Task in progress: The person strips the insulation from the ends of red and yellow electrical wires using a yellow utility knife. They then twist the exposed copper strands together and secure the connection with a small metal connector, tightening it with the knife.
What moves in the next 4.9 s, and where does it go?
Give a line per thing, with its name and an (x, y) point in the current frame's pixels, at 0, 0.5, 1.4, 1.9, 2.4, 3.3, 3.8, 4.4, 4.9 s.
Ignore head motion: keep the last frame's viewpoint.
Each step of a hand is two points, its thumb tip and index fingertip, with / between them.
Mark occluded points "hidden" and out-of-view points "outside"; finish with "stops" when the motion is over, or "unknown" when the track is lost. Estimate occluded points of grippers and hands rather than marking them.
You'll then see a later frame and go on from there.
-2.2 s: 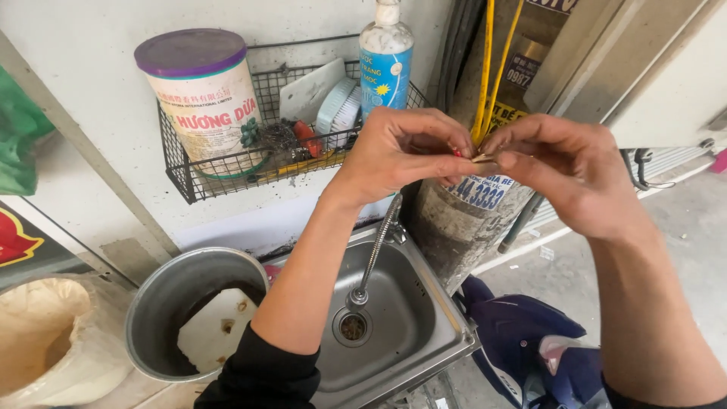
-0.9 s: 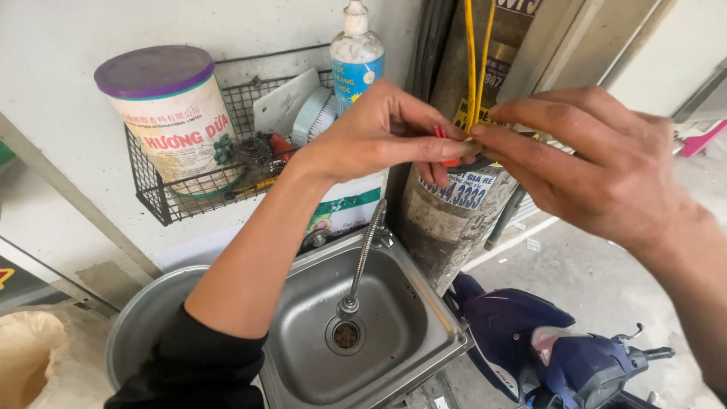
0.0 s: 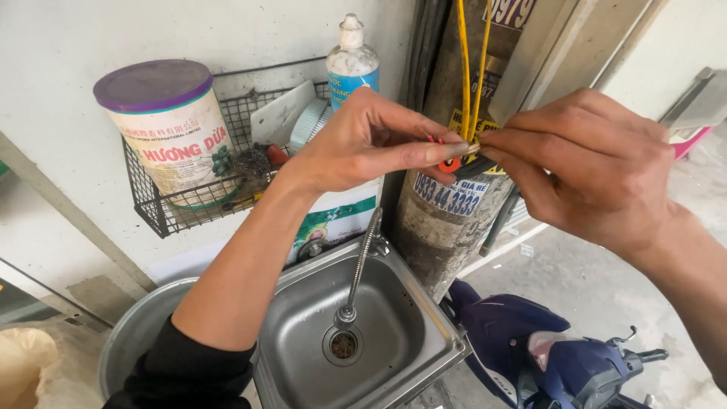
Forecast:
yellow wires with red ribbed sleeve: (466, 100) (456, 117) (448, 122) (453, 133) (455, 131) (445, 133) stops
left hand: (447, 160)/(465, 143) (454, 191)/(474, 176) (447, 194)/(470, 180) (450, 201)/(482, 195) (439, 194)/(465, 187) (443, 201)/(464, 194) (447, 197)/(468, 194) (458, 204)/(482, 191) (458, 196)/(477, 190)
right hand: (487, 142)/(487, 138) (494, 182)/(490, 198) (484, 175)/(488, 172) (504, 211)/(534, 222) (476, 211)/(491, 182) (475, 211)/(491, 186) (535, 186)/(503, 233) (500, 205)/(493, 233) (501, 197)/(502, 196)

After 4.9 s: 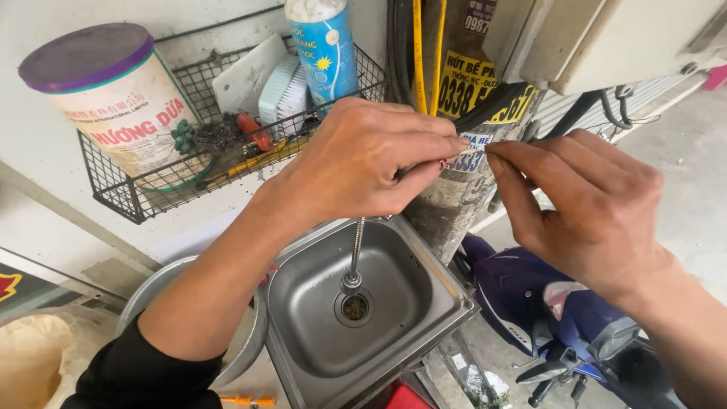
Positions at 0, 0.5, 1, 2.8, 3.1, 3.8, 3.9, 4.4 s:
yellow wires with red ribbed sleeve: (421, 89) (431, 82) (443, 71) hidden hidden hidden hidden hidden
small metal connector: hidden hidden hidden outside outside (291, 354) (298, 357) (308, 365)
left hand: (441, 158)/(463, 149) (462, 158)/(482, 146) (459, 149)/(468, 139) outside outside (287, 367)/(282, 353) (291, 367)/(290, 353) (300, 371)/(297, 364)
right hand: (492, 154)/(493, 154) (512, 131)/(506, 133) (517, 125)/(491, 124) unknown

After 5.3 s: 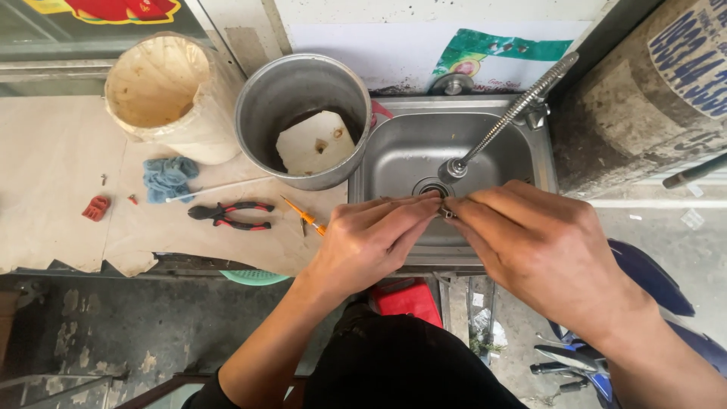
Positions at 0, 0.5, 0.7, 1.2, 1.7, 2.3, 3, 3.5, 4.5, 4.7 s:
small metal connector: (445, 211) (456, 214) (461, 213) (471, 217) (471, 219) (481, 216) (519, 210) (564, 145) outside outside
left hand: (429, 213)/(433, 207) (438, 217)/(440, 211) (442, 214)/(443, 211) (454, 217)/(457, 209) (455, 220)/(458, 209) (462, 217)/(468, 206) (501, 206)/(509, 196) (547, 157)/(552, 139) outside outside
right hand: (451, 219)/(453, 207) (462, 225)/(464, 210) (469, 221)/(474, 213) (479, 223)/(484, 210) (472, 231)/(483, 210) (479, 234)/(494, 204) (516, 223)/(535, 204) (598, 174)/(617, 135) outside outside

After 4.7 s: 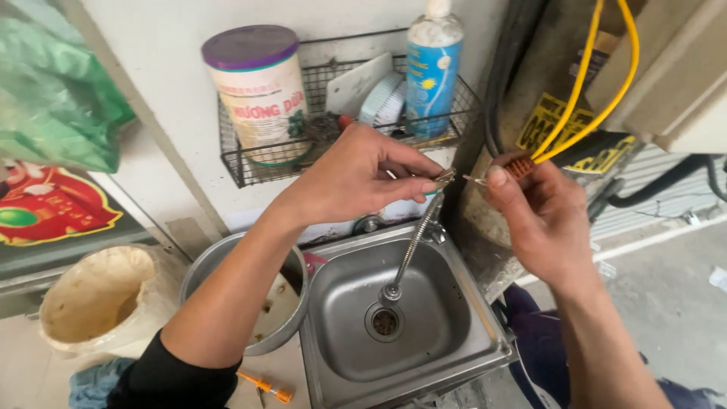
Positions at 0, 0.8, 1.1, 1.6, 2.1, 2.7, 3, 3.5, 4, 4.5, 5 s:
yellow wires with red ribbed sleeve: (562, 127) (597, 125) (596, 126) (591, 126) (607, 118) (611, 103) (622, 103) (599, 109) (597, 111) (594, 114) (588, 120)
small metal connector: (444, 178) (494, 192) (496, 193) (506, 196) (523, 204) (528, 199) (521, 193) (526, 199) (527, 196) (521, 200) (498, 202)
left hand: (433, 190)/(445, 179) (482, 201)/(498, 187) (481, 204)/(501, 191) (497, 206)/(511, 198) (513, 221)/(519, 210) (511, 220)/(522, 206) (511, 215)/(518, 201) (518, 213)/(519, 207) (518, 208)/(523, 199) (513, 216)/(516, 202) (494, 194)/(511, 204)
right hand: (494, 171)/(493, 178) (530, 187)/(550, 195) (532, 191)/(549, 192) (533, 190)/(565, 199) (534, 193)/(564, 199) (533, 178)/(560, 201) (539, 191)/(573, 226) (533, 193)/(562, 220) (530, 187)/(551, 215) (530, 188)/(547, 212) (522, 191)/(525, 212)

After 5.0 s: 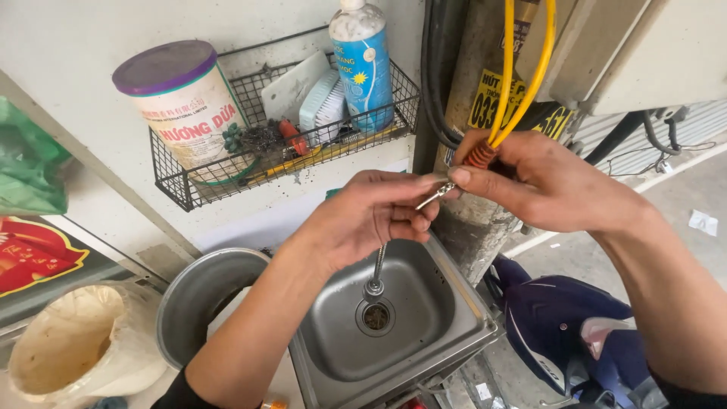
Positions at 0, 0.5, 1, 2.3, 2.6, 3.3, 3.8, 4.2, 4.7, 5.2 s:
yellow wires with red ribbed sleeve: (503, 102) (509, 98) (509, 110) hidden (450, 134) (468, 123) stops
small metal connector: (437, 194) (433, 186) (435, 197) hidden hidden (419, 179) stops
orange screwdriver: (276, 406) hidden hidden (323, 304) (417, 293) (458, 233) (456, 235) (454, 236) stops
left hand: (430, 188)/(453, 194) (440, 174)/(449, 175) (444, 179)/(451, 176) (357, 164)/(366, 191) (401, 174)/(407, 184) (420, 172)/(425, 179) (420, 175)/(426, 181) stops
right hand: (457, 181)/(466, 200) (461, 159)/(419, 143) (474, 159)/(449, 100) (332, 320)/(332, 310) (444, 325)/(438, 291) (461, 242)/(471, 221) (463, 243)/(473, 216) (463, 245)/(474, 216) (460, 244)/(469, 217) (456, 243)/(468, 222)

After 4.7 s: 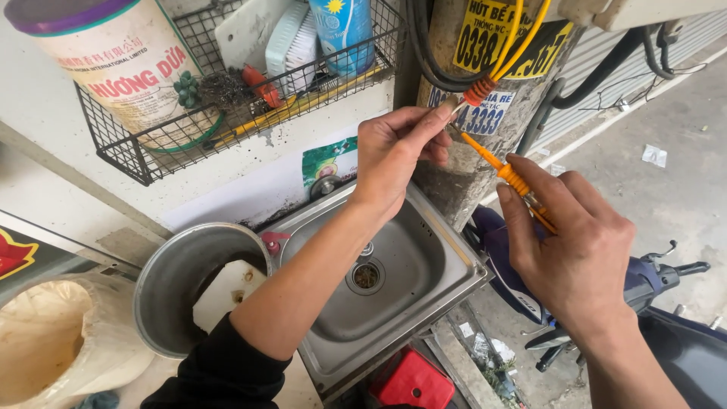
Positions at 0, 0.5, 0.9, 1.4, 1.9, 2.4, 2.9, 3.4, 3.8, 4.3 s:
yellow wires with red ribbed sleeve: (509, 45) (510, 44) (511, 46) (504, 47) (500, 46) (499, 48) (498, 50) (488, 51) stops
small metal connector: (449, 123) (450, 125) (451, 126) (446, 127) (441, 127) (443, 127) (440, 129) (434, 130) stops
orange screwdriver: (512, 178) (514, 180) (518, 183) (513, 181) (510, 183) (507, 180) (502, 176) (487, 174) (481, 181) (478, 180)
left hand: (448, 111)/(452, 122) (449, 112)/(453, 125) (450, 116)/(454, 125) (446, 117)/(450, 129) (442, 119)/(445, 126) (444, 121)/(446, 130) (440, 123)/(441, 130) (433, 127)/(436, 130) stops
right hand: (504, 189)/(514, 157) (503, 188)/(514, 163) (502, 190)/(527, 169) (497, 184)/(517, 180) (486, 184)/(505, 176) (483, 184)/(505, 187) (487, 178)/(494, 187) (483, 176)/(478, 197) (486, 165)/(464, 203) (488, 169)/(464, 203)

